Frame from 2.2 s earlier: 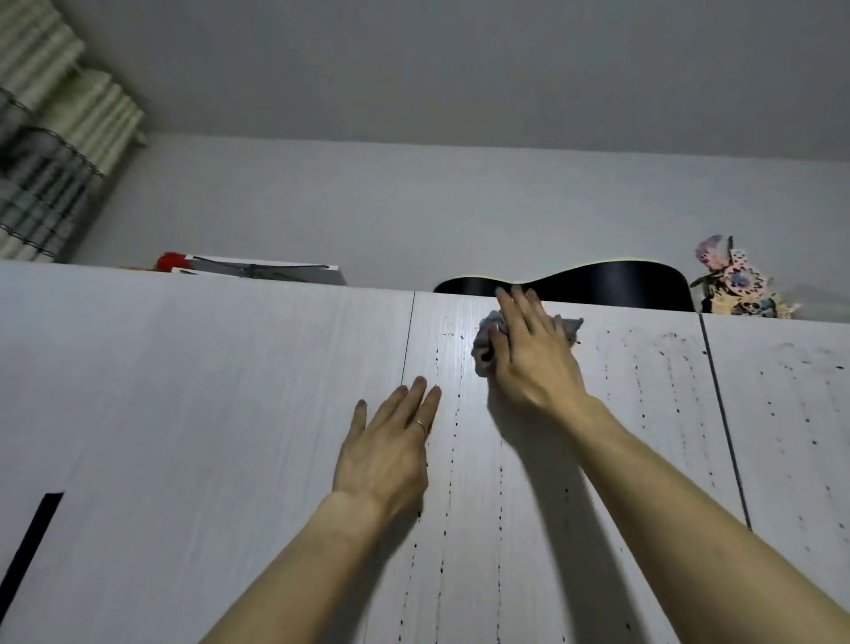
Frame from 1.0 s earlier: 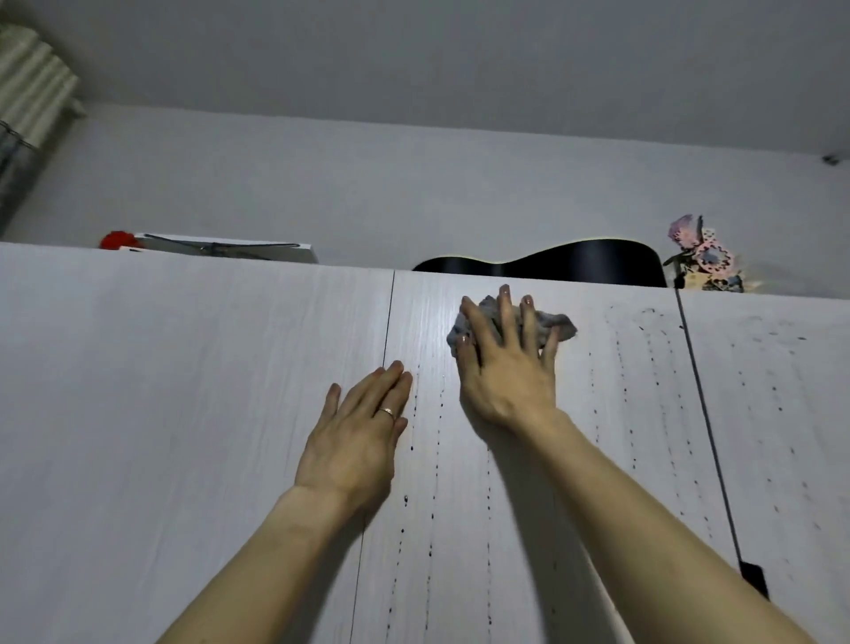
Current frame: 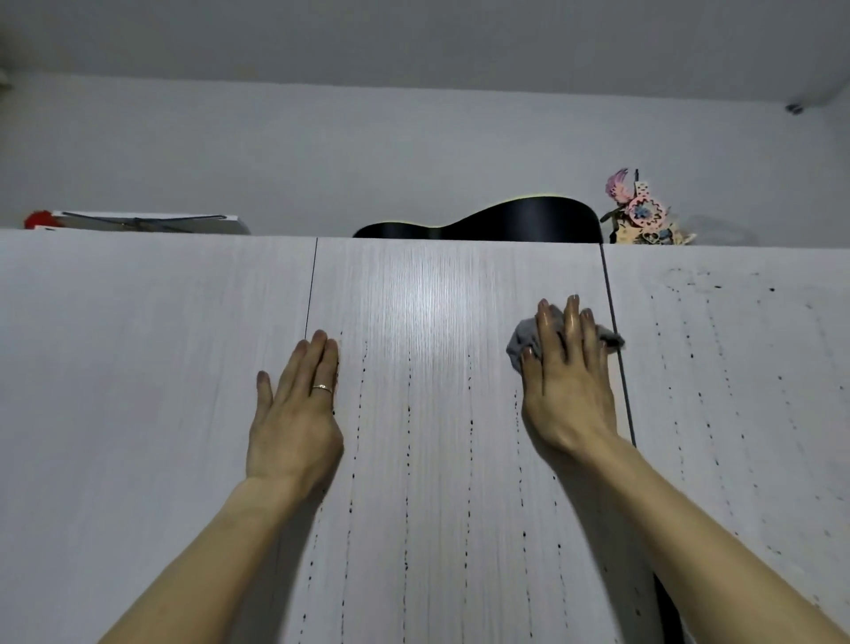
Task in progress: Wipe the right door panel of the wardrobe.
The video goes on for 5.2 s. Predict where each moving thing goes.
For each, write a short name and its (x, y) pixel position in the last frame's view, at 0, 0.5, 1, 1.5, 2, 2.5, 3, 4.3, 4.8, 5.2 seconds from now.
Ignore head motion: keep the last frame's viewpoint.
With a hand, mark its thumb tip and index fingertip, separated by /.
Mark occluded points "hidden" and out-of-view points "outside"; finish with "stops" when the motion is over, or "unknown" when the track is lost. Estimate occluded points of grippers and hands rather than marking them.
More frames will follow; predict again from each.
gray cleaning cloth: (560, 340) (531, 364) (491, 382) (440, 404) (392, 397) (351, 376) (281, 414) (391, 419) (327, 434) (162, 637)
left hand: (306, 412)/(318, 333) (303, 412)/(316, 329) (297, 413)/(316, 339) (299, 423)/(295, 371) (294, 446)/(292, 395) (278, 474)/(273, 416) (201, 495)/(187, 430) (251, 599)/(256, 528) (200, 614)/(197, 534) outside/(53, 633)
right hand: (531, 344)/(547, 299) (491, 380)/(511, 327) (454, 406)/(469, 352) (413, 433)/(420, 375) (369, 423)/(379, 365) (326, 400)/(335, 345) (257, 454)/(253, 398) (350, 443)/(370, 386) (283, 464)/(302, 404) outside/(107, 637)

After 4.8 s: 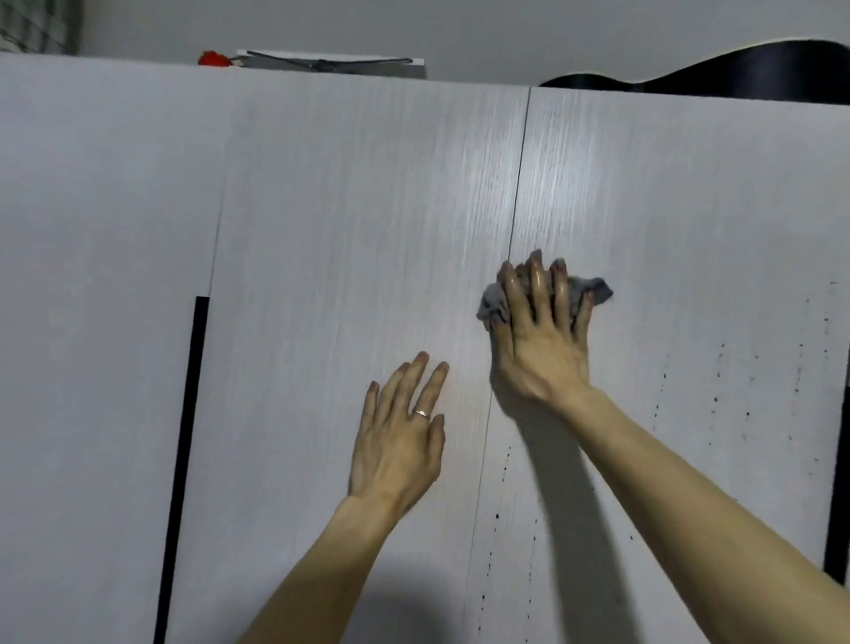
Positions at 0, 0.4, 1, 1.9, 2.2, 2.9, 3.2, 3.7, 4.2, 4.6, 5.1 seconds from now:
gray cleaning cloth: (541, 293) (402, 427) (536, 477) (728, 302) (742, 385) (781, 379) (753, 473) (772, 530) (769, 533) (787, 416) (760, 445)
left hand: (437, 415)/(433, 360) (326, 463)/(327, 412) (451, 479)/(443, 419) (609, 425)/(613, 372) (619, 425)/(621, 371) (637, 422)/(625, 368) (639, 422)/(629, 368) (628, 431)/(625, 381) (619, 461)/(612, 403) stops
right hand: (499, 315)/(513, 265) (381, 471)/(366, 420) (499, 509)/(497, 453) (684, 313)/(710, 264) (690, 400)/(720, 351) (734, 388)/(780, 345) (722, 487)/(746, 437) (735, 547)/(754, 496) (738, 537)/(765, 496) (752, 422)/(789, 384) (713, 450)/(744, 406)

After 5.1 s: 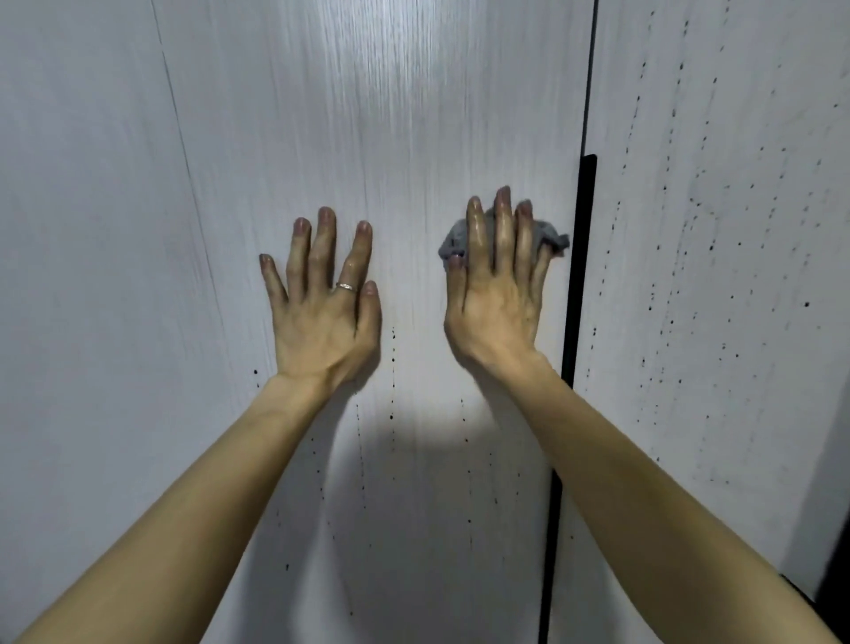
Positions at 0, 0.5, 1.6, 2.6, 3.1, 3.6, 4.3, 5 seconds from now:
gray cleaning cloth: (499, 239) (462, 266) (328, 282) (243, 207) (210, 253) (269, 484) (313, 456) (374, 348)
left hand: (366, 286)/(355, 224) (363, 283)/(355, 222) (230, 382)/(219, 325) (200, 406)/(187, 349) (145, 446)/(141, 395) (174, 479)/(176, 426) (217, 494)/(221, 444) (270, 464)/(264, 409)
right hand: (456, 254)/(486, 200) (416, 284)/(441, 229) (282, 306)/(297, 247) (206, 220)/(225, 163) (169, 275)/(184, 214) (252, 518)/(228, 473) (282, 476)/(292, 428) (344, 357)/(377, 316)

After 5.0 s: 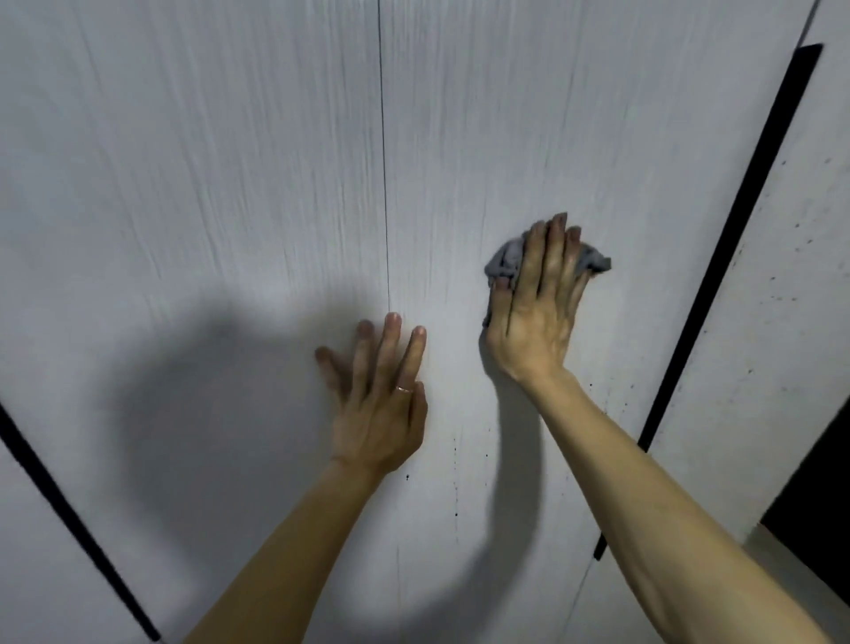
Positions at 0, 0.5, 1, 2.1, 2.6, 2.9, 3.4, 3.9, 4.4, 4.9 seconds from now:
gray cleaning cloth: (543, 262) (524, 427) (620, 351) (661, 293) (628, 363) (573, 326) (489, 305) (441, 355) (447, 392) (408, 421)
left hand: (413, 382)/(410, 327) (490, 417)/(487, 373) (530, 411)/(534, 362) (531, 414)/(533, 363) (533, 417)/(534, 361) (433, 452)/(428, 389) (375, 458)/(369, 401) (355, 478)/(360, 419) (360, 473)/(359, 418) (332, 502)/(352, 433)
right hand: (509, 271)/(544, 227) (494, 448)/(495, 413) (587, 358)/(609, 325) (642, 298)/(668, 266) (593, 391)/(631, 336) (568, 338)/(577, 299) (463, 331)/(474, 285) (420, 384)/(414, 341) (428, 422)/(410, 384) (421, 449)/(370, 428)

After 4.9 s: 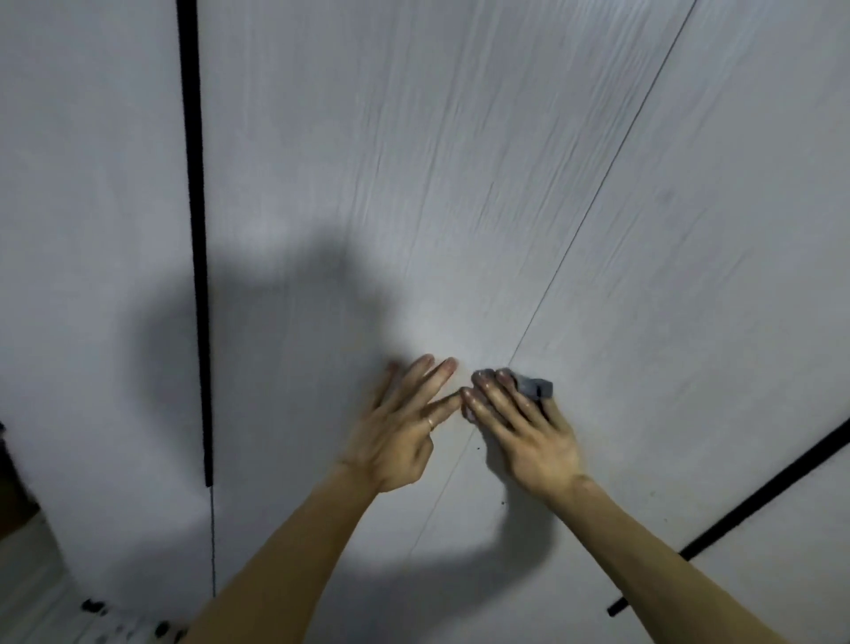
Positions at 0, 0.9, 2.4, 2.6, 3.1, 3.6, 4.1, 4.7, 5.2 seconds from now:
gray cleaning cloth: (509, 392) (433, 300) (500, 481) (500, 492) (593, 440) (590, 476) (552, 461) (445, 463) (417, 480)
left hand: (414, 434)/(454, 381) (327, 442)/(325, 372) (455, 482)/(466, 447) (455, 483)/(469, 451) (459, 491)/(470, 471) (460, 490)/(471, 463) (426, 491)/(430, 464) (376, 499)/(362, 473) (363, 494)/(356, 469)
right hand: (507, 423)/(474, 382) (424, 341)/(396, 293) (471, 490)/(480, 466) (471, 499)/(489, 471) (560, 436)/(592, 411) (560, 473)/(590, 452) (518, 458)/(549, 438) (419, 475)/(425, 451) (397, 494)/(397, 468)

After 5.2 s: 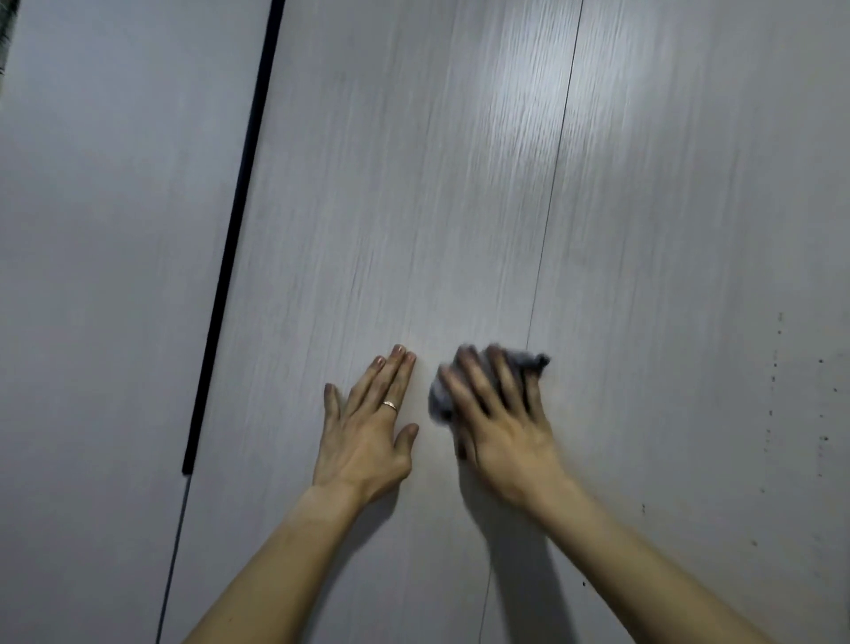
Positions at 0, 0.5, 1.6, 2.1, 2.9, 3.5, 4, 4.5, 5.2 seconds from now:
gray cleaning cloth: (483, 380) (521, 476) (680, 471) (783, 264) (811, 395) (800, 392) (762, 465) (801, 489) (772, 616)
left hand: (413, 418)/(405, 348) (413, 416)/(402, 347) (607, 454)/(592, 381) (606, 457)/(597, 385) (635, 466)/(608, 388) (634, 474)/(606, 389) (627, 475)/(604, 390) stops
right hand: (459, 417)/(455, 362) (488, 502)/(493, 450) (635, 496)/(651, 441) (744, 277)/(757, 231) (762, 405)/(788, 357) (749, 402)/(780, 359) (704, 472)/(743, 430) (750, 487)/(783, 449) (711, 619)/(756, 575)

